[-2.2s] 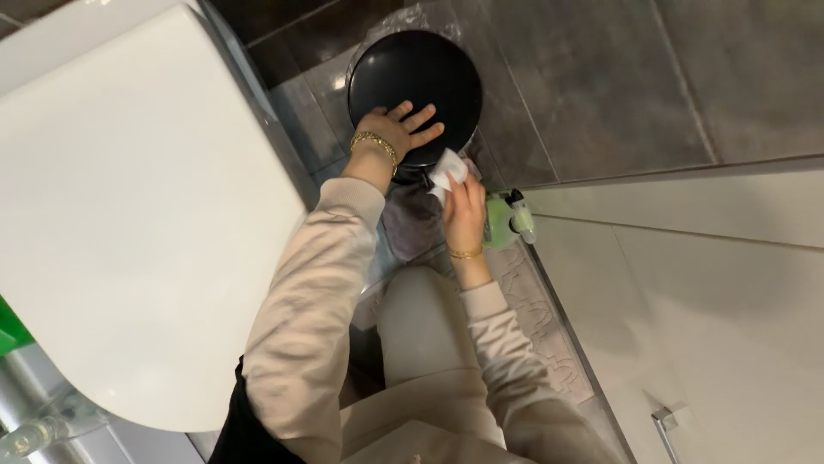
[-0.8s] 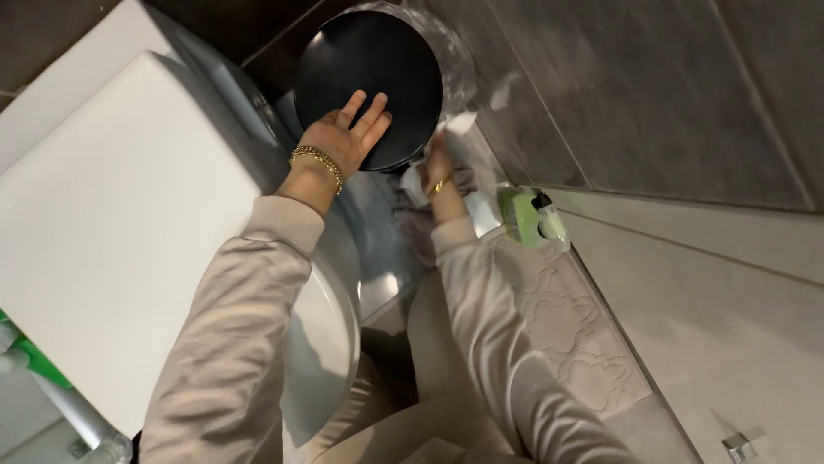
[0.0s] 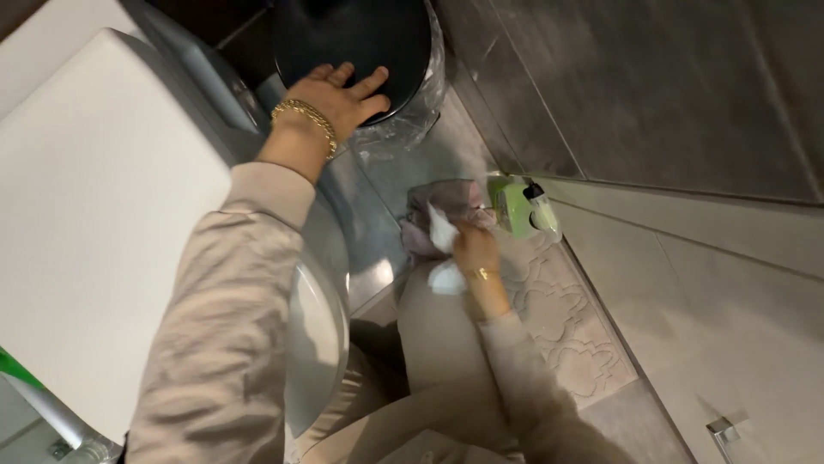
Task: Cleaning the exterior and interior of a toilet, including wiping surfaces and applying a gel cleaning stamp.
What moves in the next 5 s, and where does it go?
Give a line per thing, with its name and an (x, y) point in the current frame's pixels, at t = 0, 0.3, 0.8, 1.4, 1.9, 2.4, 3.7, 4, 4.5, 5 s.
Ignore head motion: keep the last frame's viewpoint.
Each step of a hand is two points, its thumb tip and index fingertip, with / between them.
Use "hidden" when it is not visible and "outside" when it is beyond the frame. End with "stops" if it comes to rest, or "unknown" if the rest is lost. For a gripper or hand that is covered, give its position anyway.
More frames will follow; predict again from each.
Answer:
black pedal bin: (360, 62) (364, 44) (374, 28) (394, 34) (428, 23) (79, 80) stops
white paper towel sheet: (443, 245) (519, 244) (468, 79) (402, 153) (428, 172) outside hidden (346, 162) (333, 193) (404, 212)
left hand: (346, 115)/(388, 101) (368, 110)/(399, 70) (392, 84)/outside (362, 88)/(402, 26) (407, 78)/(429, 47) (317, 344)/(335, 312) (265, 423)/(257, 409) (271, 425)/(261, 418) (237, 422)/(238, 414) (206, 409)/(195, 395)
right hand: (460, 235)/(456, 223) (523, 230)/(556, 211) (462, 99)/(471, 86) (425, 159)/(418, 156) (445, 173)/(439, 166) outside (276, 87)/(273, 72) (350, 179)/(349, 174) (341, 227)/(338, 202) (372, 213)/(365, 200)

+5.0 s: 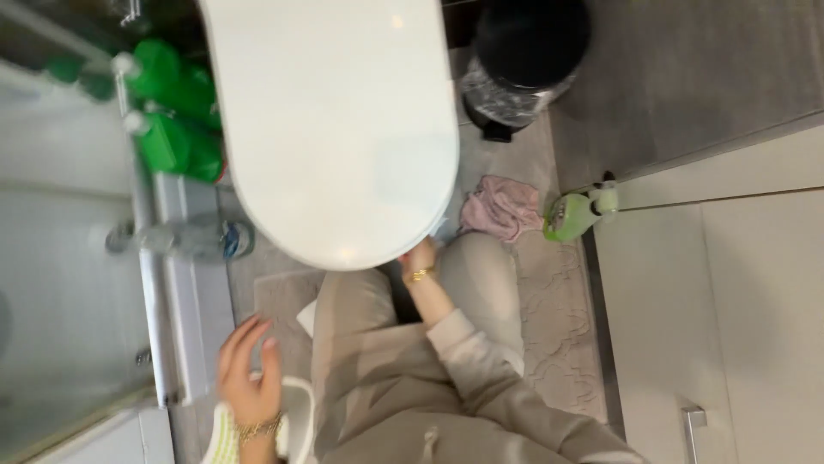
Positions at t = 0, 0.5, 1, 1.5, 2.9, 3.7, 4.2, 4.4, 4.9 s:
white paper towel sheet: (440, 229) (417, 225) (443, 133) (492, 18) (391, 99) (405, 53) (428, 59) (425, 76) (418, 21)
left hand: (270, 338)/(266, 320) (413, 233)/(420, 224) (450, 154)/(458, 130) (496, 56)/(503, 36) (400, 105)/(398, 108) (451, 50)/(415, 31) (456, 67)/(457, 57) (450, 72)/(451, 66) (419, 22)/(423, 14)
right hand: (417, 223)/(407, 214) (441, 237)/(431, 228) (637, 286)/(647, 272) (509, 269)/(516, 221) unknown

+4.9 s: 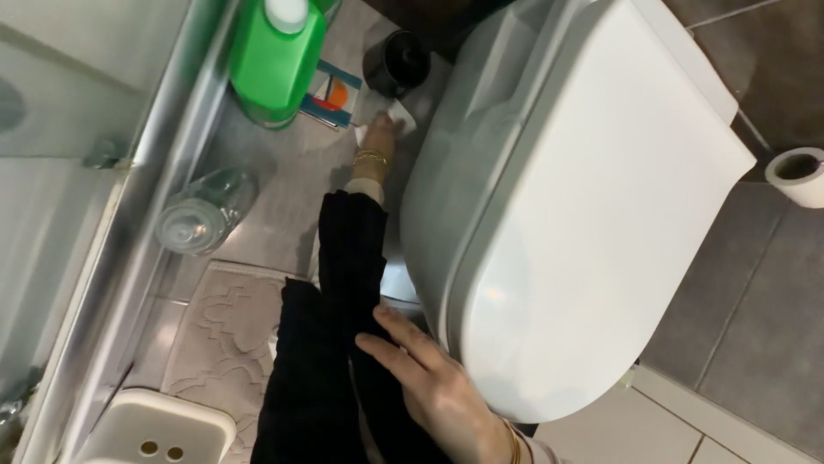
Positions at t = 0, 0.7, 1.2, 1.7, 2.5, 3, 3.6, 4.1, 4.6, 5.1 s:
black pedal bin: (690, 248) (690, 248) (690, 248) (690, 248) (690, 248) (690, 248) (678, 214) (633, 245) stops
white paper towel sheet: (391, 121) (361, 184) (392, 281) (475, 427) (627, 328) (599, 256) (538, 198) hidden hidden hidden
paper towel roll: (306, 362) (306, 362) (306, 362) (306, 362) (306, 362) (306, 362) (306, 362) (306, 362) (306, 362) (332, 344)
pink cloth: hidden hidden hidden hidden hidden (549, 298) (549, 298) (549, 298) (549, 298) (512, 305)
left hand: (393, 123)/(398, 117) (367, 184)/(364, 181) (369, 284)/(382, 249) (447, 414)/(455, 391) (593, 352)/(613, 324) (521, 234)/(515, 219) (551, 213)/(540, 180) (549, 232)/(534, 205) (429, 395)/(435, 361) (346, 371)/(314, 360)
right hand: (396, 367)/(369, 334) (393, 379)/(365, 349) (418, 368)/(412, 334) (464, 448)/(482, 403) (623, 346)/(637, 336) (597, 266)/(601, 261) (531, 217)/(532, 205) (544, 262)/(539, 243) (485, 293)/(480, 286) (592, 333)/(583, 318)

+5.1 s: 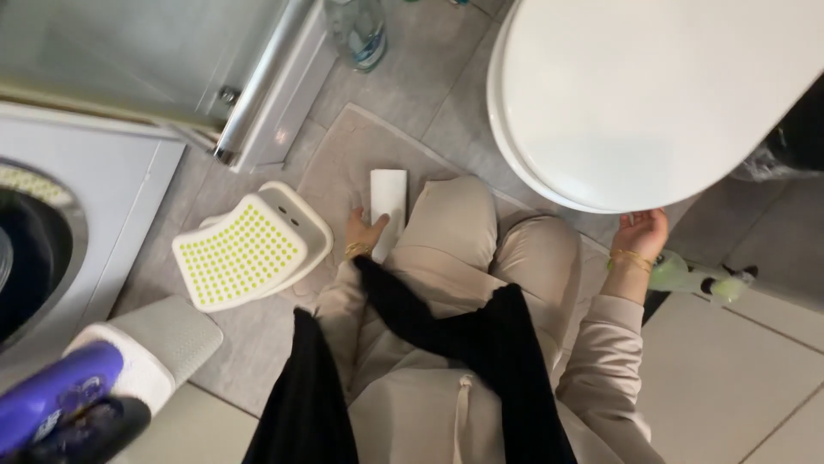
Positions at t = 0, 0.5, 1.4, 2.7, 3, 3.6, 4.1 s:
paper towel roll: (388, 206) (344, 238) (290, 228) (295, 218) (296, 207) (316, 203) (335, 173)
white toilet lid: (644, 90) (644, 90) (644, 90) outside (513, 50) (493, 54) outside
pink cloth: (561, 176) (520, 183) (528, 193) (540, 174) stops
left hand: (384, 216)/(361, 205) (365, 247)/(341, 246) (327, 224)/(276, 210) (332, 222)/(290, 199) (337, 220)/(300, 184) (352, 224)/(312, 181) (373, 199)/(331, 154)
right hand: (658, 206)/(651, 190) (525, 201)/(524, 188) (530, 193)/(534, 191) outside/(748, 1) (594, 150)/(587, 152) (577, 142)/(570, 150) outside

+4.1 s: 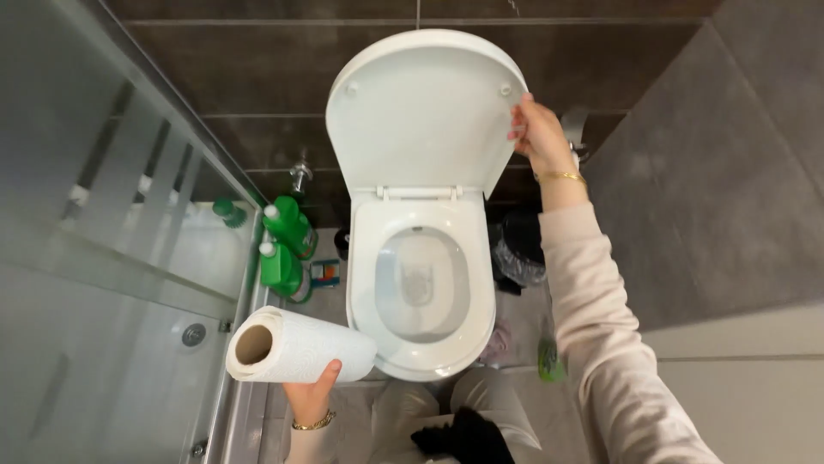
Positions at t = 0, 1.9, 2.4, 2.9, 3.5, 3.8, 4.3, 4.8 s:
paper towel roll: (300, 348) (251, 287) (263, 303) (292, 354) (299, 401) (360, 314) outside hidden
white toilet lid: (425, 113) (545, 176) stops
white vanity drawer: hidden hidden hidden hidden (783, 444) (783, 444) outside outside
left hand: (334, 362)/(293, 334) (297, 294)/(254, 270) (305, 305)/(258, 289) (317, 351)/(288, 344) (310, 390)/(276, 395) (379, 328)/(360, 300) outside unknown

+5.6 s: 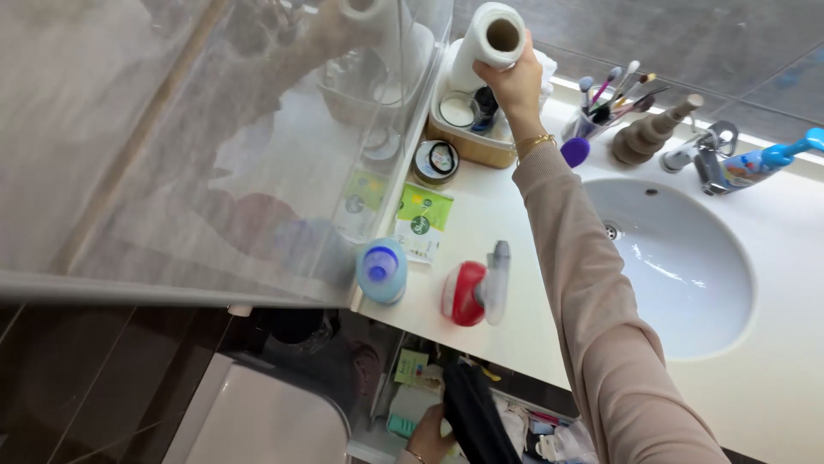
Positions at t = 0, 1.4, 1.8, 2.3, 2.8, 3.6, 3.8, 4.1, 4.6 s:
white toilet lid: (270, 419) (270, 419) (270, 419) (270, 419) (270, 419) (271, 412) (237, 459) outside outside
white vanity drawer: (470, 419) (528, 393) (484, 402) (484, 402) (484, 402) (484, 402) hidden hidden hidden
green and teal gel stamp applicator: (403, 425) (403, 425) (410, 385) (355, 453) outside outside outside outside outside
left hand: (460, 428)/(449, 400) (423, 392)/(417, 371) (363, 424)/(355, 405) (361, 437)/(352, 412) outside outside outside outside outside
right hand: (474, 61)/(502, 28) (466, 384)/(464, 379) (435, 397)/(433, 381) (401, 399)/(375, 389) (331, 405)/(330, 402) (328, 385)/(334, 395) (290, 412)/(290, 413) (140, 396)/(152, 409) (116, 439)/(140, 450)

